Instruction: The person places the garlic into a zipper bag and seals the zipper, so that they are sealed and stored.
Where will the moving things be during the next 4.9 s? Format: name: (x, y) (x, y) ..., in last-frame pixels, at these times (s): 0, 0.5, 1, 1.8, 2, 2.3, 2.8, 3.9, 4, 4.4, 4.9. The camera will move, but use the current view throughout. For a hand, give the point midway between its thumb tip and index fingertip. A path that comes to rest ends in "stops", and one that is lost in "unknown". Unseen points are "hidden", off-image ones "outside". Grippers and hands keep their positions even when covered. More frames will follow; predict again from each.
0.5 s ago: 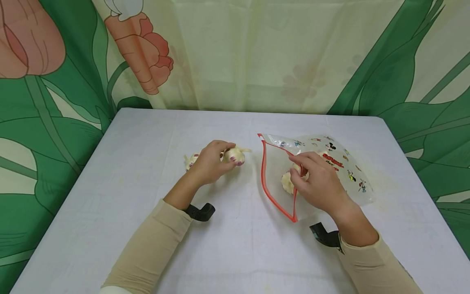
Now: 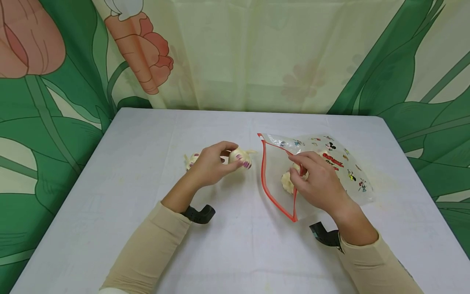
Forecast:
white garlic bulb with purple marks: (239, 159) (252, 168) (264, 171) (278, 170) (280, 170) (281, 172) (282, 172) (287, 171) (287, 171) (288, 167) (287, 165)
left hand: (242, 156) (252, 165) (265, 167) (275, 168) (277, 170) (279, 171) (279, 174) (283, 176) stops

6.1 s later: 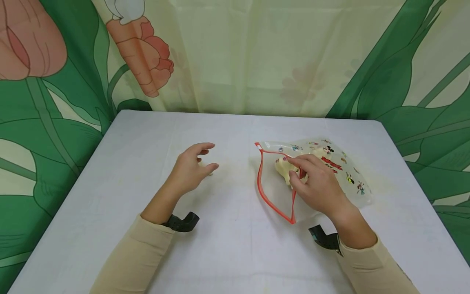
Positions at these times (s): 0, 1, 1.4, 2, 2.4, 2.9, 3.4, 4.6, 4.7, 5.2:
white garlic bulb with purple marks: hidden (193, 166) (194, 167) (196, 168) (205, 168) (223, 171) (239, 175) (271, 183) (273, 183) (280, 191)
left hand: (219, 157) (196, 162) (198, 163) (196, 165) (206, 167) (224, 170) (241, 176) (271, 182) (273, 183) (276, 185)

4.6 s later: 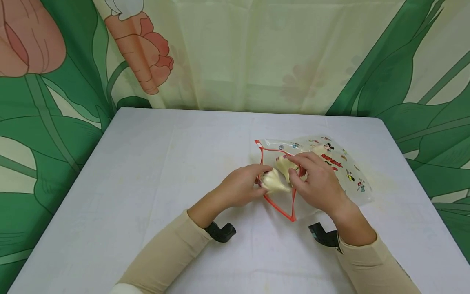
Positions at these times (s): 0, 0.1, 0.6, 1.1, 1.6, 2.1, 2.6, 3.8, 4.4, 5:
white garlic bulb with purple marks: (272, 180) (274, 181) (281, 189) (280, 188) (283, 183) (285, 183) (288, 188) stops
left hand: (272, 180) (274, 181) (277, 183) (278, 184) (281, 186) (285, 191) (290, 192) (276, 173) (268, 164) (257, 153)

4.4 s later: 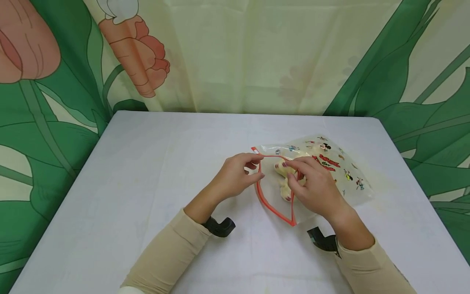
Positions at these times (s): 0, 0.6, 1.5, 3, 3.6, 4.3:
clear cartoon-print zipper bag with red seal: (311, 175) (310, 175) (309, 177) (286, 162) stops
white garlic bulb with purple marks: (283, 168) (283, 168) (283, 172) (263, 164) (265, 165) hidden
white garlic bulb with purple marks: (286, 191) (286, 191) (287, 195) (277, 181) (280, 183) hidden
left hand: (265, 167) (254, 155) (257, 156) (236, 159) (239, 164) (241, 166)
right hand: (289, 170) (287, 173) (288, 178) (281, 164) (274, 161) (245, 166)

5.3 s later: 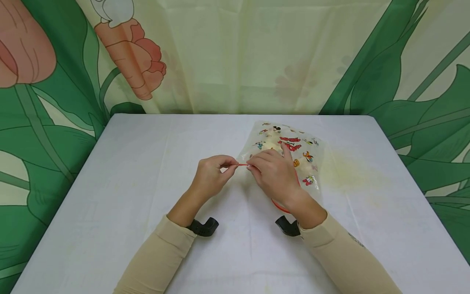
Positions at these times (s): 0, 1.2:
right hand: (251, 165) (276, 168)

